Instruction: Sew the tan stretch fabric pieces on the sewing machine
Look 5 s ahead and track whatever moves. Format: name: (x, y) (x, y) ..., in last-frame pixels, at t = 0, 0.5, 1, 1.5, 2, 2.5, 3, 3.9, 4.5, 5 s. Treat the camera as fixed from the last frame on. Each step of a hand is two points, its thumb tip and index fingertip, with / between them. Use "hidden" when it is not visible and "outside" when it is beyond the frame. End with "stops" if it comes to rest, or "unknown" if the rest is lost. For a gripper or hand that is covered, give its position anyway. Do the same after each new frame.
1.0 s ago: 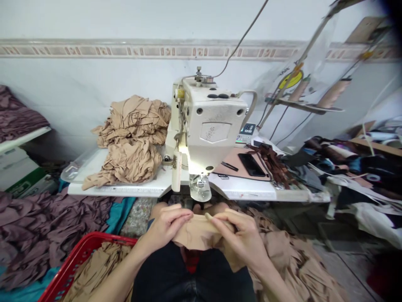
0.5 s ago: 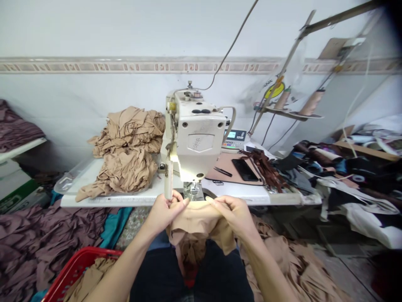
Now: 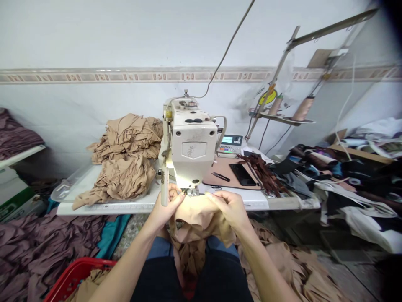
tan stretch fabric piece: (198, 217) (199, 234) (208, 234) hidden hidden hidden hidden hidden hidden hidden
tan stretch fabric piece: hidden hidden (125, 181) (142, 188) (178, 276) (192, 252) (190, 234) (193, 222) (176, 223) (198, 284)
left hand: (186, 193)/(179, 193) (144, 194)/(146, 192) (127, 195)/(124, 199) (150, 204)/(151, 208) (178, 260)/(177, 257) (178, 237)/(185, 240) (182, 211)/(181, 222) (179, 196)/(177, 198) (166, 209)/(166, 215) (194, 279)/(196, 260)
right hand: (208, 194)/(211, 203) (221, 234)/(225, 250) (225, 243)/(230, 254) unknown

